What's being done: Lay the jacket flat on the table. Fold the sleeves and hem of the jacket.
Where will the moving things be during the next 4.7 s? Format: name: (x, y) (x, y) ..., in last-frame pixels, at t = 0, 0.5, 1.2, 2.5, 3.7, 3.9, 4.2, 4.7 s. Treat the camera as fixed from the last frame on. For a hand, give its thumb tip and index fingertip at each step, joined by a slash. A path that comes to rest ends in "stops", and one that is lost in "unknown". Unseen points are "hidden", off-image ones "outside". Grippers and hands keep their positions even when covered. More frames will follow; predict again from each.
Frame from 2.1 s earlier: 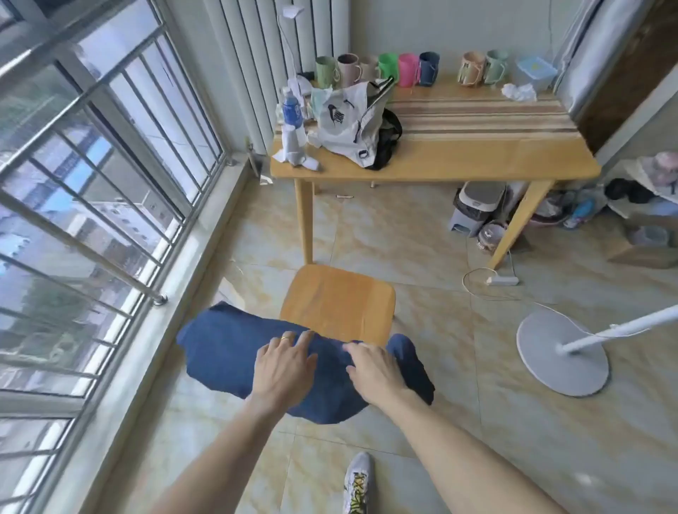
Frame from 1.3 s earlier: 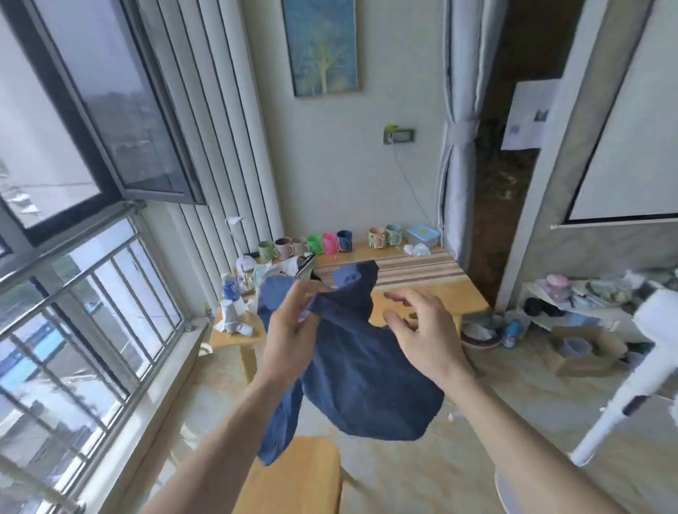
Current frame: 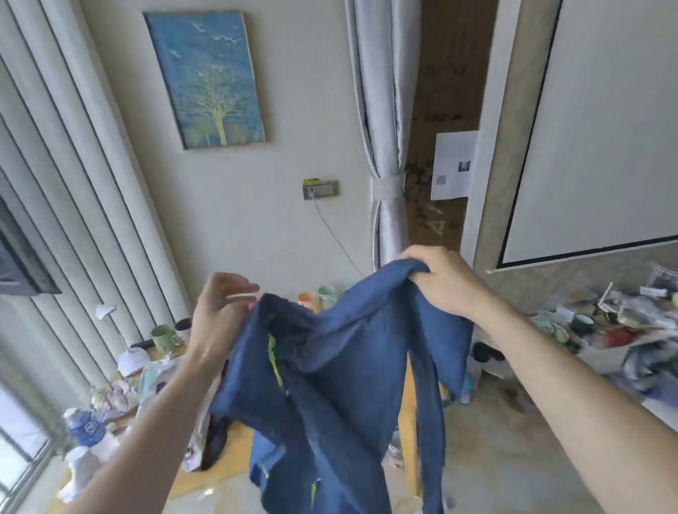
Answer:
navy blue jacket: (344, 382) (356, 289) (342, 246) (294, 299) (315, 367) (327, 375) (332, 379) (336, 375)
left hand: (250, 297)/(251, 282) (294, 250)/(299, 258) (271, 192)/(262, 203) (254, 353)/(251, 361) (246, 415)/(246, 423) (260, 435)/(260, 442) (259, 450)/(264, 459) (259, 447)/(258, 444)
right hand: (415, 272)/(400, 276) (360, 198)/(361, 209) (378, 208)/(389, 193) (273, 219)/(268, 218) (370, 402)/(359, 394) (384, 399)/(391, 389) (385, 413)/(405, 417) (397, 425)/(401, 427)

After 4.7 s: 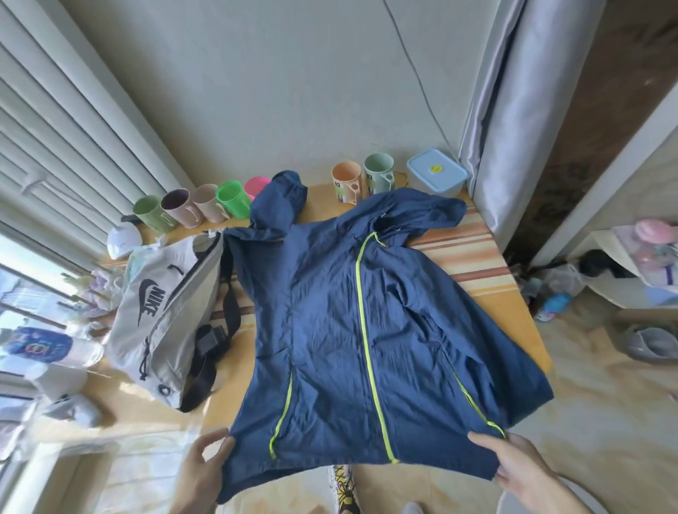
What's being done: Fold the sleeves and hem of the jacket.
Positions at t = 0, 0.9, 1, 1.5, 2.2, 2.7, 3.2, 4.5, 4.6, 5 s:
navy blue jacket: (371, 334) (342, 292) (342, 297) (346, 302) (381, 284) (374, 271) (337, 280) (340, 282) (341, 284) (344, 289)
left hand: (234, 442)/(233, 438) (278, 292)/(265, 268) (269, 294)/(260, 283) (253, 292)/(245, 282) (366, 306)/(367, 279) (427, 274)/(425, 263) (334, 289)/(324, 264) (244, 304)/(258, 294) (242, 300)/(265, 296) (263, 307)/(260, 287)
right hand: (463, 441)/(469, 436) (414, 304)/(405, 291) (420, 301)/(415, 290) (441, 280)/(457, 278) (552, 262)/(556, 264) (492, 210)/(497, 201) (385, 268)/(374, 251) (429, 240)/(426, 239) (423, 249)/(422, 233) (444, 312)/(432, 305)

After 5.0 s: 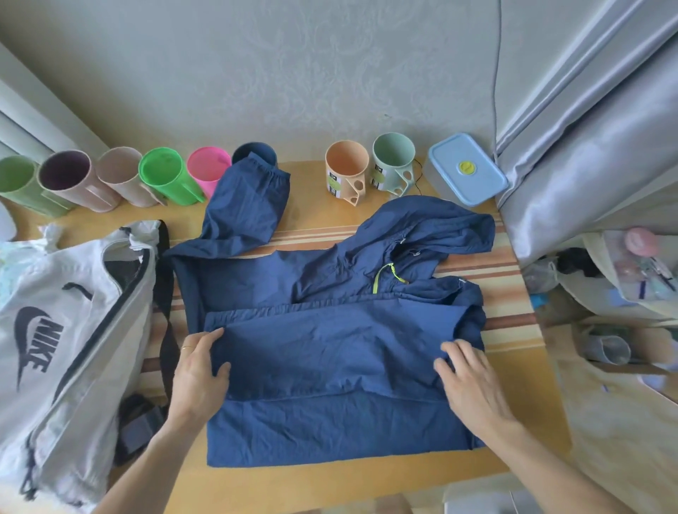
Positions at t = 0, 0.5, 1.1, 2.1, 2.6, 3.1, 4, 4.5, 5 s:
navy blue jacket: (339, 344) (355, 343) (309, 314) (312, 340) (343, 358) (316, 345) (339, 357) (353, 351) (357, 348)
dark blue mug: (254, 154) (254, 154) (254, 154) (303, 227) (330, 267) (281, 174) (276, 180) stops
left hand: (224, 370)/(217, 336) (286, 367)/(277, 336) (188, 296)/(202, 268) (158, 329)/(174, 327) (220, 404)/(259, 367) (207, 383)/(210, 320) (202, 316)/(170, 328) (254, 330)/(260, 306) (323, 352)/(329, 317)
right hand: (465, 383)/(452, 373) (410, 365)/(422, 323) (249, 182)/(289, 162) (324, 272)/(333, 242) (339, 267)/(345, 262) (289, 191)/(283, 184) (382, 346)/(376, 347) (432, 321)/(446, 316) (443, 272)/(467, 245)

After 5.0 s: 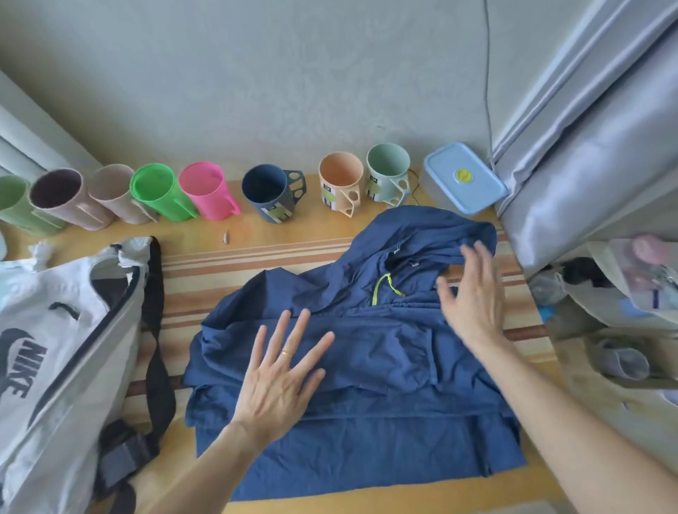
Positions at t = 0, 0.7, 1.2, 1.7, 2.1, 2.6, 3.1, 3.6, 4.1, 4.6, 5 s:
navy blue jacket: (355, 366) (349, 382) (346, 386) (348, 399) (348, 399) (353, 386) (354, 390) (436, 393) (443, 386) stops
left hand: (318, 370)/(325, 332) (269, 356)/(261, 327) (359, 324)/(354, 337) (293, 344)/(303, 374) (301, 309)/(273, 307) (336, 373)/(335, 340) (236, 376)/(191, 376) (423, 362)/(403, 343) (440, 379)/(444, 343) (386, 316)/(349, 307) (411, 362)/(396, 357)
right hand: (443, 282)/(468, 254) (365, 458)/(354, 443) (388, 367)/(425, 333) (379, 472)/(390, 452) (387, 372)/(389, 347) (371, 362)/(380, 328) (334, 411)/(341, 365) (445, 359)/(424, 344) (472, 378)/(478, 344) (477, 308)/(508, 277) (437, 439)/(421, 331)

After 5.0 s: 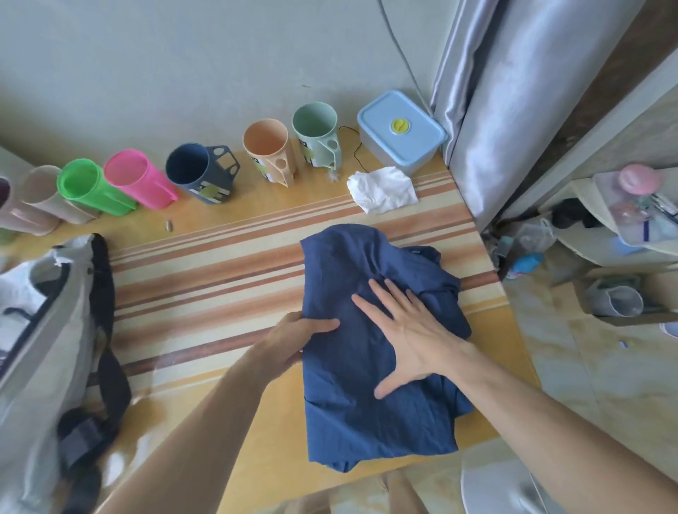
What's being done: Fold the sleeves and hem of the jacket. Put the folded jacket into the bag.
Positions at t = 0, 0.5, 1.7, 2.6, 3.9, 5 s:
navy blue jacket: (379, 348) (357, 349) (364, 338) (399, 336) (29, 348) hidden
white Nike bag: (44, 371) (44, 371) (44, 371) (44, 371) (40, 387) (13, 379)
left hand: (342, 324)/(336, 321) (341, 371)/(317, 296) (330, 357)/(308, 328) (379, 320)/(353, 295) outside outside
right hand: (375, 395)/(357, 292) (391, 337)/(384, 321) (347, 338)/(333, 330) (404, 328)/(409, 292) (27, 339)/(21, 306) outside

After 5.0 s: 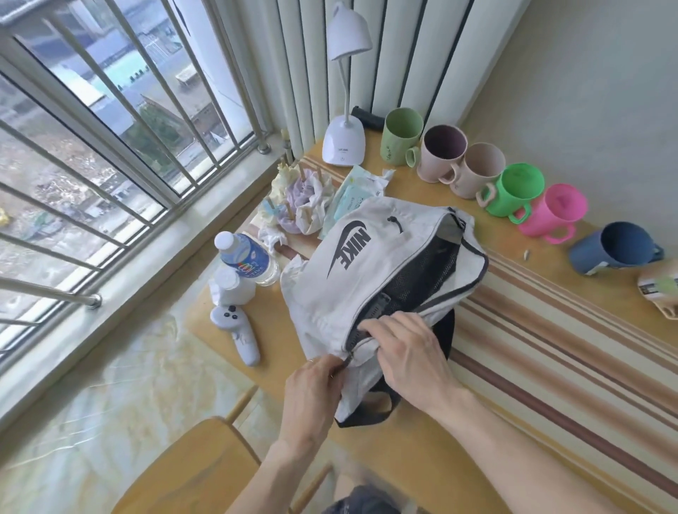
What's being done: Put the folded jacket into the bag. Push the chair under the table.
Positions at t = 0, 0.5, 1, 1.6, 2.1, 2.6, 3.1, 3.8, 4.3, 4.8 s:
white Nike bag: (376, 286) (376, 283) (367, 291) (371, 284) (364, 298) stops
wooden chair: (191, 475) (191, 475) (191, 475) (191, 475) (191, 475) (191, 475) outside outside outside outside
left hand: (346, 368)/(345, 365) (344, 368)/(336, 353) (338, 370)/(329, 382) (353, 358)/(358, 325) (303, 453)/(297, 425) outside outside outside unknown
right hand: (384, 346)/(364, 328) (351, 355)/(341, 352) (435, 247)/(441, 241) (369, 316)/(368, 279) (358, 457)/(366, 413) outside outside outside unknown

